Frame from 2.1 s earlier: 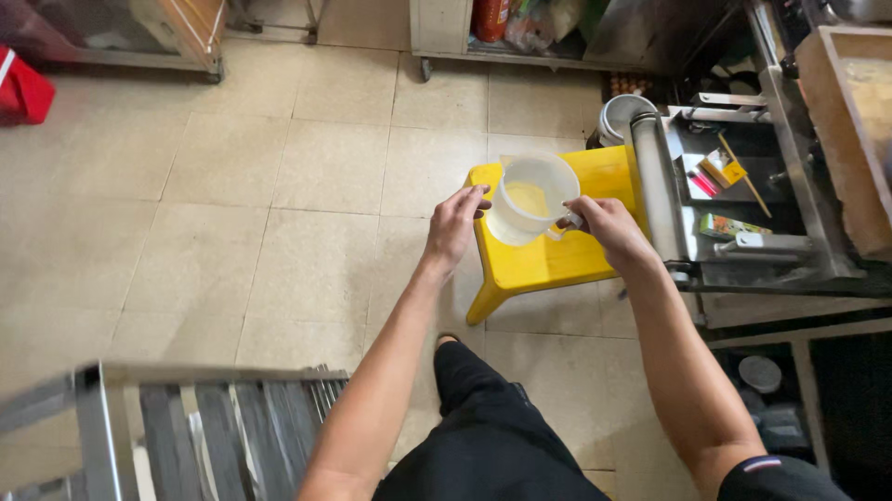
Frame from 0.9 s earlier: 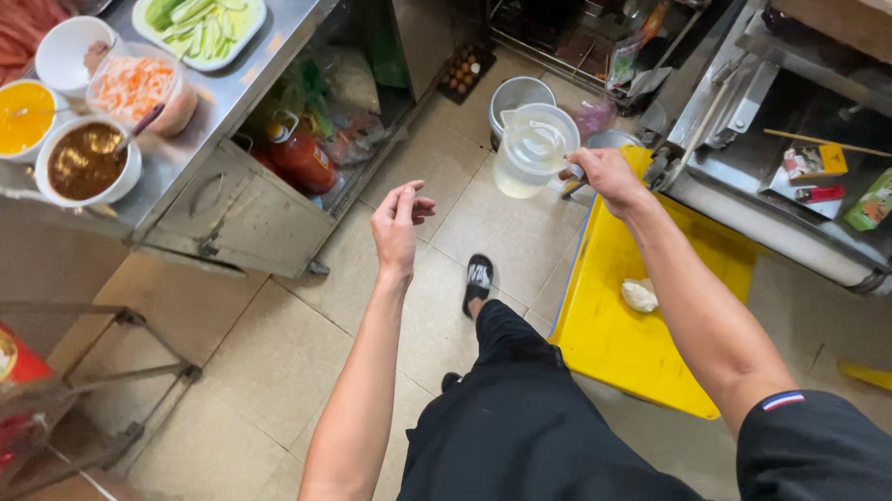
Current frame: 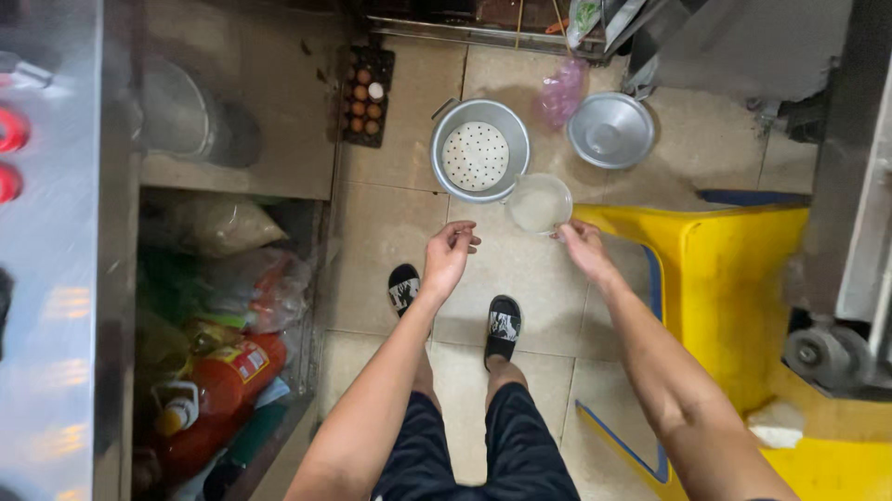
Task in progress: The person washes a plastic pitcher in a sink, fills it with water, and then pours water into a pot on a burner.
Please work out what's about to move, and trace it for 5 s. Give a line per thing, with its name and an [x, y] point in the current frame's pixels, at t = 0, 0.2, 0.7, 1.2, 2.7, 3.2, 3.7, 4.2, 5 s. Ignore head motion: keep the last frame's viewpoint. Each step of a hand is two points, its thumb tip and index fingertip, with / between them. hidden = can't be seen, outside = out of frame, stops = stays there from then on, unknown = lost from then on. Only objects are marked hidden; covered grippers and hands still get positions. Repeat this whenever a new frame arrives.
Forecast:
clear plastic pitcher: [539, 203] [521, 182] [499, 182] [491, 178] [559, 183] [830, 440] outside outside hidden
left hand: [470, 229]/[476, 225] [463, 212]/[468, 210] [445, 199]/[450, 200] [441, 199]/[448, 200] [492, 233]/[497, 232] [673, 325]/[676, 325] [758, 357]/[757, 353] [750, 339]/[751, 334] [246, 332]/[232, 298]
right hand: [562, 231]/[555, 235] [547, 215]/[544, 220] [524, 207]/[532, 225] [514, 197]/[528, 218] [559, 250]/[551, 247] [726, 445]/[715, 431] [867, 442]/[860, 429] [884, 461]/[868, 445] [568, 292]/[564, 253]

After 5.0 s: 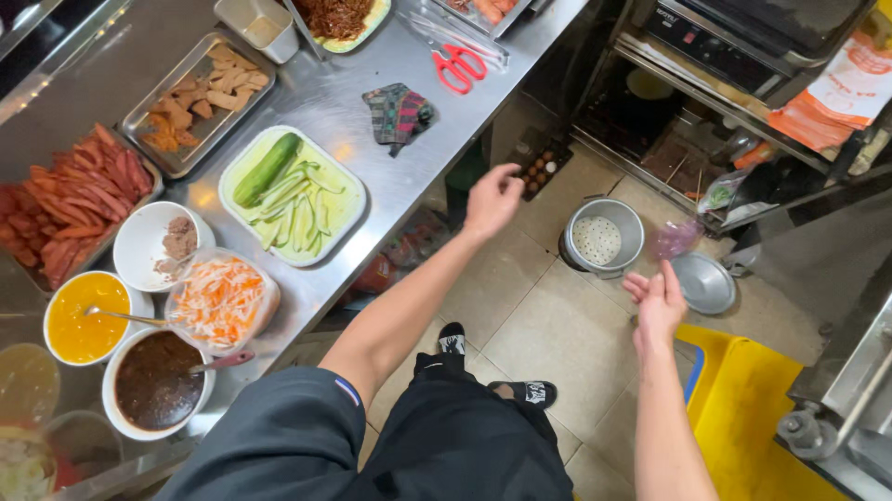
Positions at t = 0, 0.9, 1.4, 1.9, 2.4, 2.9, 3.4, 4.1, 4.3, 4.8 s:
dark patterned cloth: [399, 116] [604, 228] [683, 183] [594, 210] [678, 196] [473, 157] [405, 97] hidden hidden hidden
left hand: [519, 183]/[516, 169] [595, 187]/[591, 198] [722, 219]/[723, 205] [629, 134]/[657, 120] [670, 198]/[656, 181] [474, 116]/[486, 134] [394, 66]/[396, 80] outside outside outside
right hand: [658, 279]/[663, 263] [618, 233]/[627, 218] [656, 252]/[646, 238] [634, 189]/[618, 182] [705, 192]/[688, 173] [473, 150]/[467, 125] [445, 130]/[450, 117] outside outside outside

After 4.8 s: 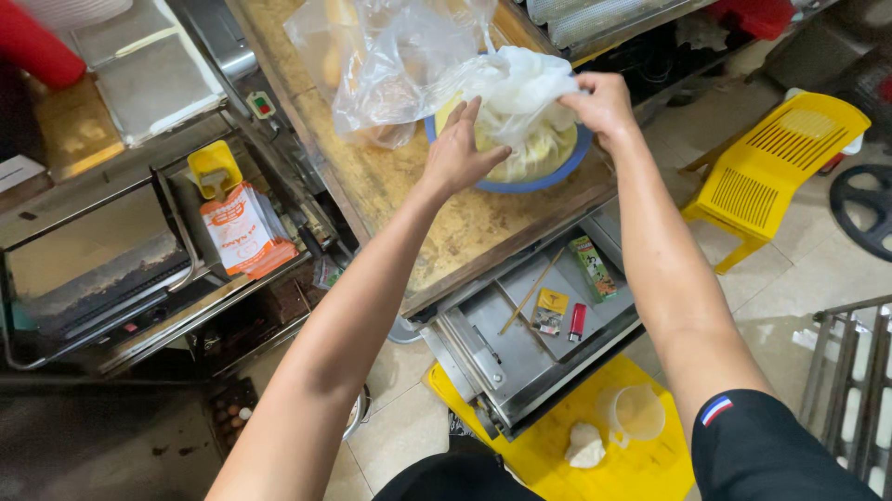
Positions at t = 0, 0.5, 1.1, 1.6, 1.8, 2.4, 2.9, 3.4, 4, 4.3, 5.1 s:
white mesh bag of yellow rice: [509, 114] [511, 121] [517, 119] [516, 112] [519, 127] [543, 121] [441, 193] [287, 340] [320, 410] [325, 406] [327, 400]
left hand: [506, 154]/[472, 95] [493, 116]/[481, 89] [524, 84]/[517, 72] [437, 155]/[424, 150] [441, 169]/[444, 170] [445, 188]/[451, 190] [248, 262]/[263, 251] [149, 486]/[167, 465] [278, 493]/[288, 483] [294, 467]/[300, 460] [324, 432]/[313, 424]
right hand: [555, 99]/[562, 80] [521, 108]/[547, 40] [510, 136]/[548, 57] [503, 121]/[547, 68] [501, 124]/[542, 75] [554, 47]/[587, 12] [458, 84]/[454, 41] [253, 309]/[246, 294] [316, 385]/[309, 381] [311, 387]/[315, 384] [313, 379]/[323, 376]

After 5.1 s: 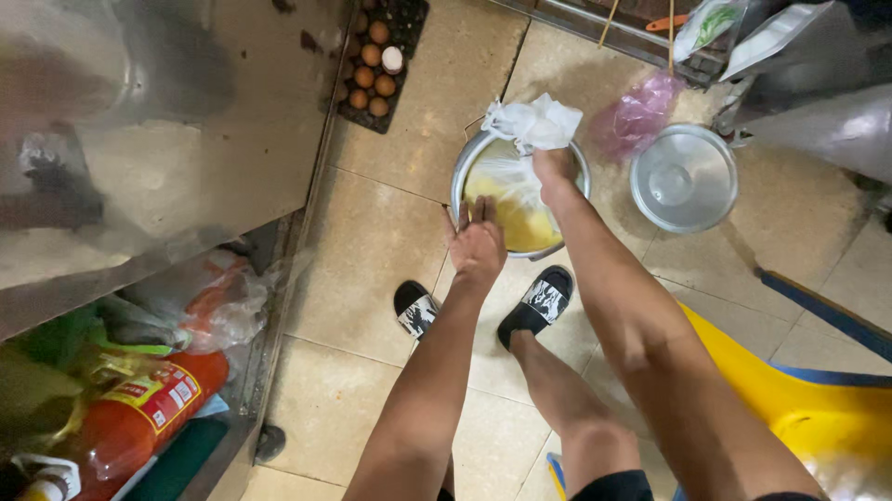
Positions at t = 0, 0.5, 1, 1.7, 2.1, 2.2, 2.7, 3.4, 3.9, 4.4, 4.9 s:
small black frying pan: hidden hidden hidden hidden hidden outside outside [470, 35] [483, 49] [477, 25] [477, 25]
left hand: [494, 232]/[486, 201] [487, 228]/[477, 210] [507, 213]/[504, 187] [471, 164]/[447, 133] [447, 123]/[428, 99] [441, 103]/[409, 82] [440, 43]/[393, 0] [440, 22]/outside [457, 30]/[447, 1] [501, 89]/[481, 73] [499, 81]/[482, 111]
right hand: [533, 136]/[536, 140] [517, 174]/[520, 158] [522, 219]/[532, 206] [549, 132]/[547, 116] outside outside outside [557, 83]/[556, 76] [538, 101]/[541, 97] [533, 83]/[540, 49] [587, 121]/[580, 125]

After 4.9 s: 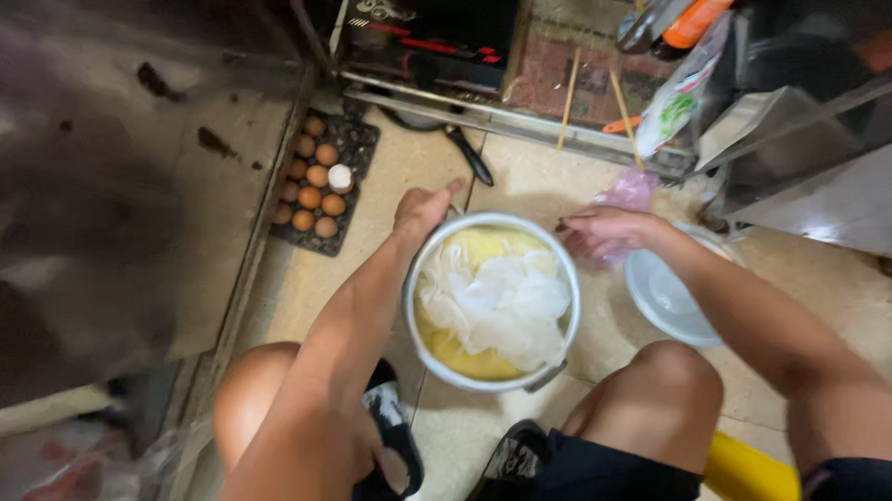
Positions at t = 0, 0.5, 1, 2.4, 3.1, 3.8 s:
white mesh bag of yellow rice: [492, 303] [460, 199] [479, 172] [472, 217] hidden hidden
aluminium steamer pot: [492, 302] [455, 197] [477, 171] [469, 200] [479, 181] [474, 175]
domed aluminium pot lid: [679, 289] [679, 289] [703, 276] [492, 147] [484, 165] [475, 167]
left hand: [459, 177]/[445, 214] [340, 132]/[347, 150] [355, 143]/[375, 159] [372, 110]/[372, 111] [396, 133]/[394, 127] [398, 154]/[388, 171]
right hand: [569, 219]/[562, 226] [652, 213]/[651, 221] [721, 304]/[732, 316] [526, 195]/[501, 195] [485, 277]/[465, 243] [561, 172]/[553, 178]

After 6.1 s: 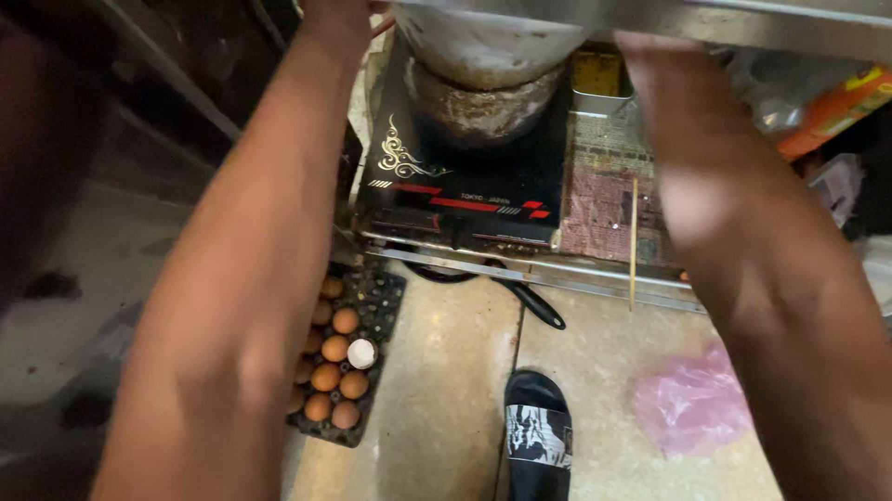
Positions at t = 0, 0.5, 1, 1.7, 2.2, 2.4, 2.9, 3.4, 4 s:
aluminium steamer pot: hidden [481, 72] [458, 96] [458, 96] [458, 96] [458, 96] hidden hidden hidden
black stove knob: [435, 225] [435, 225] [437, 224] [441, 221] [430, 245] [430, 245] hidden hidden hidden

